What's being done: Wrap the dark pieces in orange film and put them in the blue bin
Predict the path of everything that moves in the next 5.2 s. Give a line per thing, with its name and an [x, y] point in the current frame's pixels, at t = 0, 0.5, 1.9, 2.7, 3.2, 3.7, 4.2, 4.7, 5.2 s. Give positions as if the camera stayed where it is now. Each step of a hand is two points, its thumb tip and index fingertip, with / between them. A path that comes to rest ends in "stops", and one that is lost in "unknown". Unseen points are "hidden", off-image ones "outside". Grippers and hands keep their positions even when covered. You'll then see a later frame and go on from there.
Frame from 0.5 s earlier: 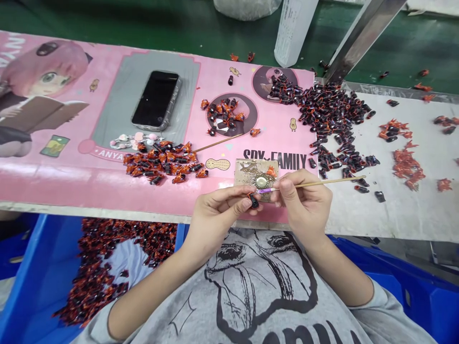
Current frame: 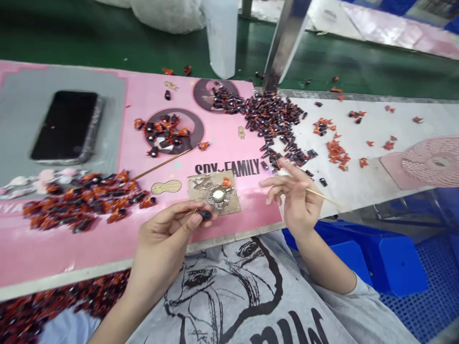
wooden applicator stick with purple tip: [310, 190] [353, 171] [362, 202] [283, 246] [266, 230] [246, 211] [223, 190] [224, 206] [245, 195]
small dark plastic piece: [204, 214] [232, 195] [348, 203] [241, 225] [165, 194] [145, 185] [173, 204] [187, 238] [209, 255]
small orange plastic piece: hidden hidden [339, 180] [248, 224] [175, 193] [157, 177] [185, 199] [200, 233] [214, 247]
left hand: [210, 212]/[202, 205] [237, 194]/[226, 190] [366, 211]/[330, 189] [254, 222]/[243, 214] [168, 192]/[179, 196] [150, 198]/[161, 184] [178, 207]/[192, 211] [180, 253]/[184, 257] [198, 284]/[209, 263]
right hand: [300, 179]/[272, 168] [341, 162]/[341, 169] [334, 187]/[337, 180] [247, 227]/[237, 225] unknown

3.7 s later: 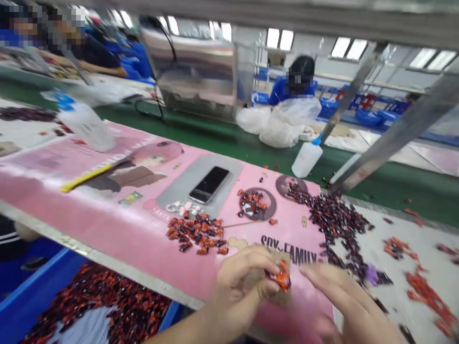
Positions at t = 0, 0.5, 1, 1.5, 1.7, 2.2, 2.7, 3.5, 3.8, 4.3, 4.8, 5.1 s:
wooden applicator stick with purple tip: [333, 339] [320, 309] [315, 322] [323, 315] [326, 313] outside outside [298, 285] [324, 308] [316, 326] [317, 303] [311, 300]
small dark plastic piece: [276, 279] [280, 298] [286, 335] outside hidden hidden hidden hidden hidden hidden hidden hidden
small orange plastic piece: [284, 277] [289, 298] [296, 336] outside hidden hidden hidden hidden hidden hidden hidden hidden
small dark plastic piece: hidden hidden hidden hidden hidden hidden hidden [249, 280] [259, 286] [260, 287] [262, 293] [262, 294]
left hand: [281, 292]/[282, 281] [287, 304]/[284, 307] outside outside [272, 251]/[260, 262] [269, 197]/[269, 197] [294, 198]/[295, 194] [255, 283]/[249, 267] [265, 287]/[259, 272] [266, 287]/[259, 274] [269, 294]/[263, 278] [268, 294]/[262, 280]

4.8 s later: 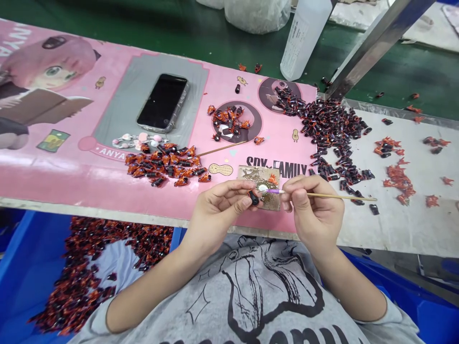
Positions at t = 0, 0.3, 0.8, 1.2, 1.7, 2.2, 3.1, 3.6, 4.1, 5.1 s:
wooden applicator stick with purple tip: [321, 195] [314, 194] [350, 192] [457, 215] [413, 152] [394, 176] [322, 209] [316, 219] [328, 205] outside
small dark plastic piece: [254, 199] [254, 200] [258, 197] [285, 189] [307, 168] [323, 165] [263, 191] [264, 199] [266, 183] hidden
small orange plastic piece: hidden hidden hidden hidden hidden [350, 163] [275, 186] [271, 200] [273, 179] hidden
left hand: [262, 198]/[254, 186] [261, 199]/[254, 188] [262, 196]/[255, 187] [291, 188]/[276, 181] [331, 158]/[304, 162] [322, 156]/[307, 156] [266, 186]/[263, 177] [278, 191]/[276, 195] [269, 176]/[266, 177] [292, 111]/[298, 116]
right hand: [295, 187]/[287, 195] [286, 188]/[280, 195] [323, 183]/[307, 186] outside/[442, 206] [409, 135]/[396, 146] [338, 170]/[355, 155] [272, 196]/[274, 180] [272, 203]/[259, 194] [286, 201]/[296, 162] outside/[419, 210]

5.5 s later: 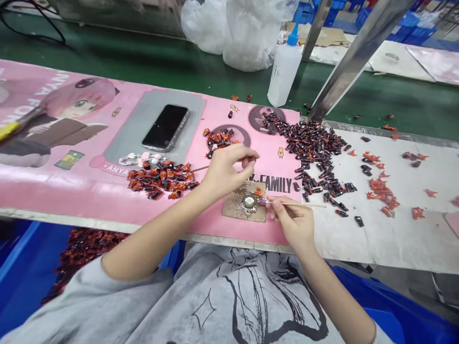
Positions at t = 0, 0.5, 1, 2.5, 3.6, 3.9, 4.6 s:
wooden applicator stick with purple tip: [294, 204] [281, 198] [294, 198] [276, 190] [336, 214] [356, 222] [317, 240]
small dark plastic piece: [251, 160] [222, 198] [242, 204] [238, 205] [280, 211] [291, 223] [272, 217]
small orange plastic piece: hidden hidden hidden hidden hidden [319, 198] [284, 212]
left hand: [253, 162]/[262, 160] [228, 195]/[228, 182] [245, 201]/[241, 194] [242, 204]/[240, 196] [287, 209]/[274, 205] [297, 224]/[287, 211] [278, 220]/[268, 208]
right hand: [272, 198]/[265, 203] [260, 194]/[258, 199] [268, 192]/[263, 197] [262, 185]/[256, 196] [383, 193]/[379, 202] [325, 199]/[330, 202] [284, 218]/[288, 210]

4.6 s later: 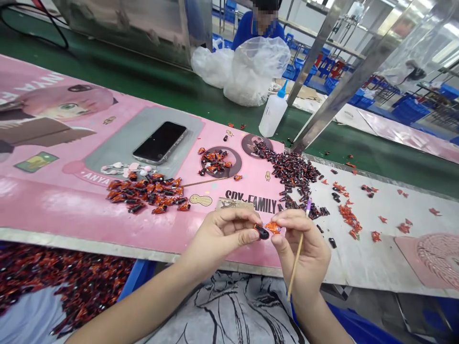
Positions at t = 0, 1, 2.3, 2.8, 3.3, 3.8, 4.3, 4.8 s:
wooden applicator stick with purple tip: [298, 250] [281, 244] [322, 263] [280, 222] [261, 220] [262, 221] [271, 228] [265, 233]
small dark plastic piece: [263, 232] [254, 227] hidden hidden hidden hidden hidden hidden
small orange plastic piece: [273, 227] [258, 229] hidden hidden hidden hidden hidden hidden
small dark plastic piece: hidden hidden hidden [242, 174] [214, 212] [213, 219] [222, 220] [224, 221]
left hand: [268, 234]/[259, 224] [263, 220]/[262, 227] unknown
right hand: [273, 232]/[276, 226] [258, 229]/[252, 223] [335, 259]/[303, 225] [271, 217]/[261, 221] [245, 214]/[242, 221] [244, 215]/[238, 220] [250, 218]/[239, 221] [242, 223]/[227, 226]

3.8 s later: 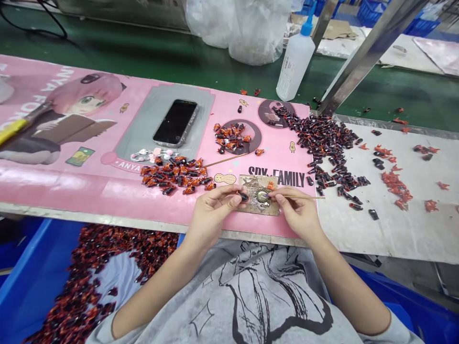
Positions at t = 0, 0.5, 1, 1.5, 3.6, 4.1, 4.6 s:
wooden applicator stick with purple tip: [296, 197] [310, 203] [305, 209] [317, 197] hidden hidden [232, 250]
small dark plastic piece: [244, 197] [253, 198] [255, 199] [262, 201] [309, 190] [149, 284] [137, 281]
left hand: [248, 196]/[241, 188] [256, 197]/[250, 192] [259, 197]/[252, 192] [265, 199]/[258, 192] [321, 189]/[299, 175] [96, 323]/[174, 247] [99, 296]/[158, 244]
right hand: [274, 192]/[268, 197] [284, 194]/[272, 198] [276, 200]/[261, 204] [291, 192]/[277, 198] unknown

